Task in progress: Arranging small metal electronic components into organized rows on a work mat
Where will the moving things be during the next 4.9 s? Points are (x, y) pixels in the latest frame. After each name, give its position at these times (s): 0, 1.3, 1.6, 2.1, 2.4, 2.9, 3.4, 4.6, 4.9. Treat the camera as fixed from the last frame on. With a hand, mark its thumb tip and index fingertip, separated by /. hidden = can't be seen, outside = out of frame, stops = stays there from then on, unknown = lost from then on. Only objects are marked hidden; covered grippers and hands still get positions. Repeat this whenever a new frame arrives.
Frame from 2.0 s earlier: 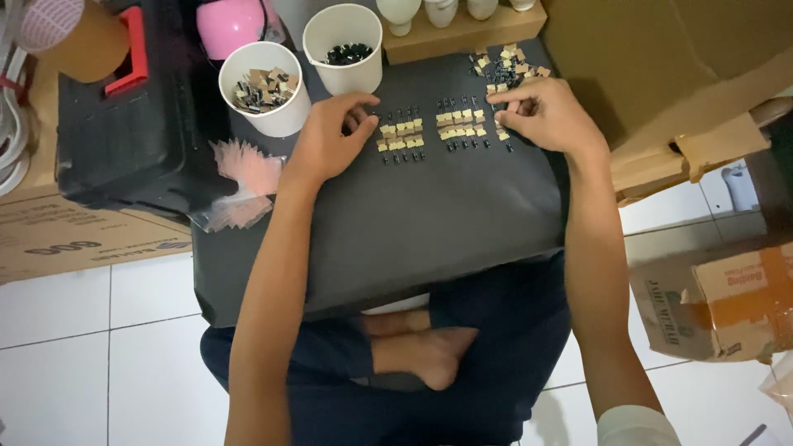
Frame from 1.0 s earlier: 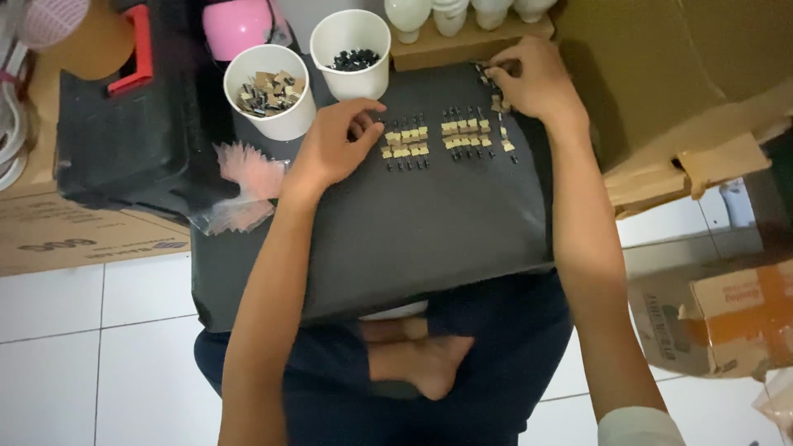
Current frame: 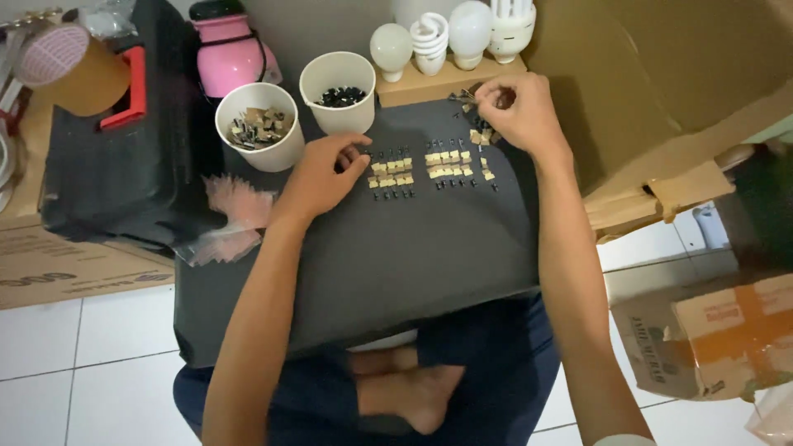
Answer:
small brass component with black pin: hidden hidden hidden hidden hidden hidden hidden (474, 89) (496, 122)
right hand: (491, 100)/(474, 105) (498, 174)/(489, 163) (493, 129)/(487, 126) (465, 100)/(464, 101) (461, 108)/(470, 102) (458, 108)/(461, 106) (455, 109)/(466, 105) (477, 92)/(473, 84) (505, 127)/(496, 117)

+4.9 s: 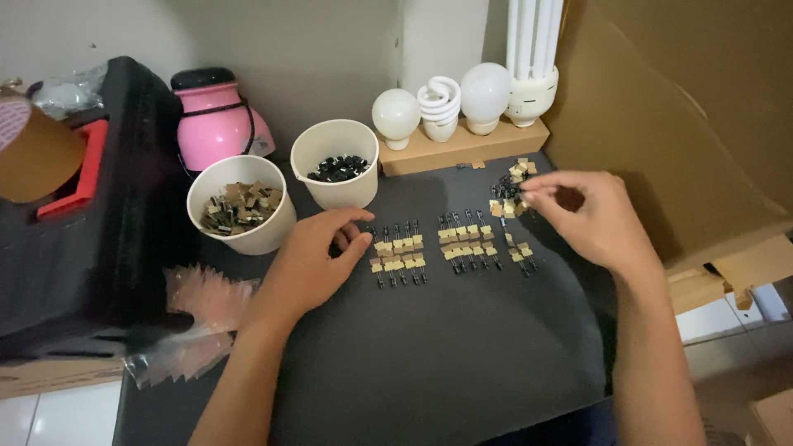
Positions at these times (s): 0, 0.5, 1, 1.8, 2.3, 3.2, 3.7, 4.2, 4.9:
small brass component with black pin: (524, 196) (532, 207) (522, 232) stops
small brass component with black pin: hidden hidden hidden hidden hidden (524, 192) (534, 221) (533, 231) (533, 231)
right hand: (536, 202)/(524, 190) (541, 202)/(528, 201) (522, 226)/(522, 230) (525, 215)/(516, 209) (509, 202)/(504, 191) (534, 191)/(526, 187) (534, 210)/(523, 198) (529, 213)/(520, 201) (483, 188)/(484, 191)

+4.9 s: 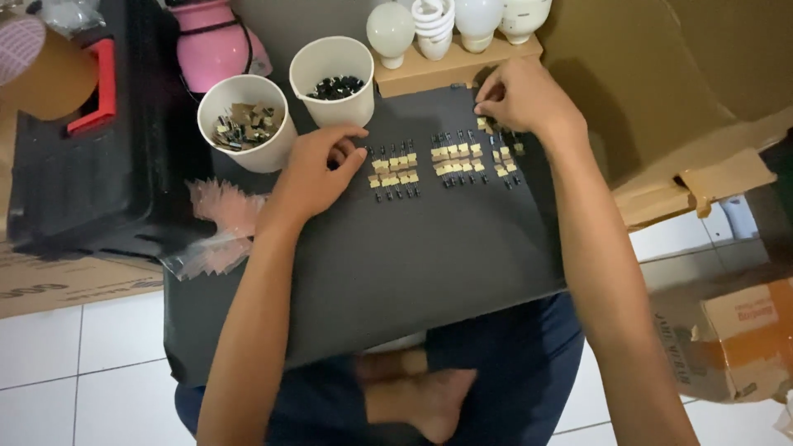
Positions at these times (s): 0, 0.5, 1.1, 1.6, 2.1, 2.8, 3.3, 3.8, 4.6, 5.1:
small brass component with black pin: hidden (479, 114) (532, 146) (524, 168) stops
small brass component with black pin: hidden hidden hidden hidden hidden hidden hidden (520, 53) (539, 147) (537, 167)
right hand: (476, 108)/(478, 111) (474, 101)/(479, 106) (536, 155)/(541, 152) (532, 179)/(537, 171) (483, 89)/(480, 92) (436, 90)/(449, 90) (454, 78)/(460, 86) (527, 49)/(525, 68) (550, 150)/(555, 144) (540, 166)/(538, 163)

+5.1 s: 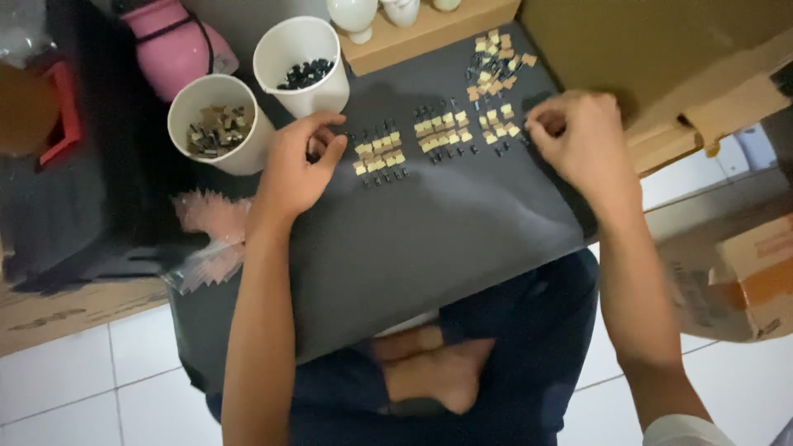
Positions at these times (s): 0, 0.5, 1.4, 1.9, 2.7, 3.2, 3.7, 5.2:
right hand: (530, 125)/(527, 123) (534, 117)/(528, 117) (485, 42)/(477, 42) (476, 48)/(467, 48) (476, 53)/(470, 49) (476, 61)/(469, 58) (459, 52)/(458, 53) (514, 90)/(511, 83)

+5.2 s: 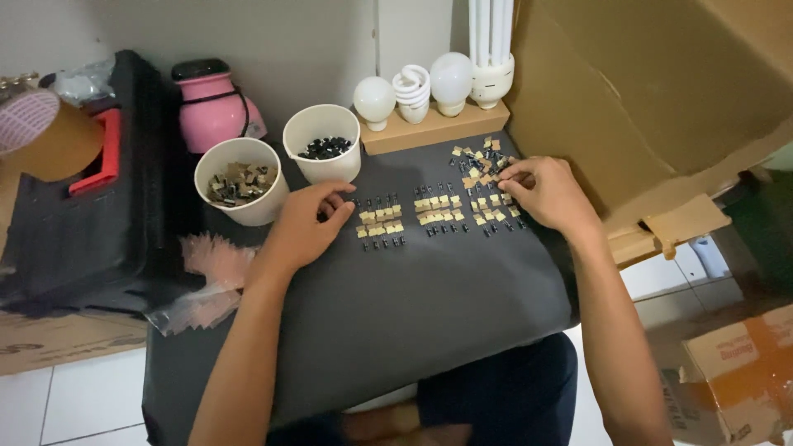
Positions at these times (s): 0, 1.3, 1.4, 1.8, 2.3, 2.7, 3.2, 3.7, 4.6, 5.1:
small brass component with black pin: hidden hidden hidden hidden hidden hidden (507, 156) (520, 166) (379, 278) (372, 282)
right hand: (503, 184)/(500, 178) (466, 168)/(461, 166) (472, 155)/(470, 159) (499, 173)/(498, 155) (504, 168)/(494, 149) (503, 167)/(496, 152) (514, 159)/(516, 158) (521, 168)/(523, 163) (384, 296)/(378, 288) (382, 288)/(388, 276)

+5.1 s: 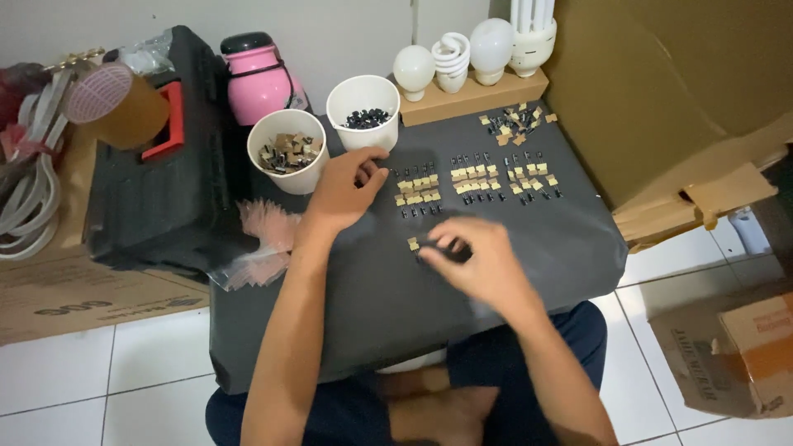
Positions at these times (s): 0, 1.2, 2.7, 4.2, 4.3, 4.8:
right hand: (425, 250)/(431, 238) (481, 139)/(476, 131) (406, 219)/(405, 216) (489, 127)/(484, 118) (492, 129)/(481, 113) (444, 238)/(434, 238)

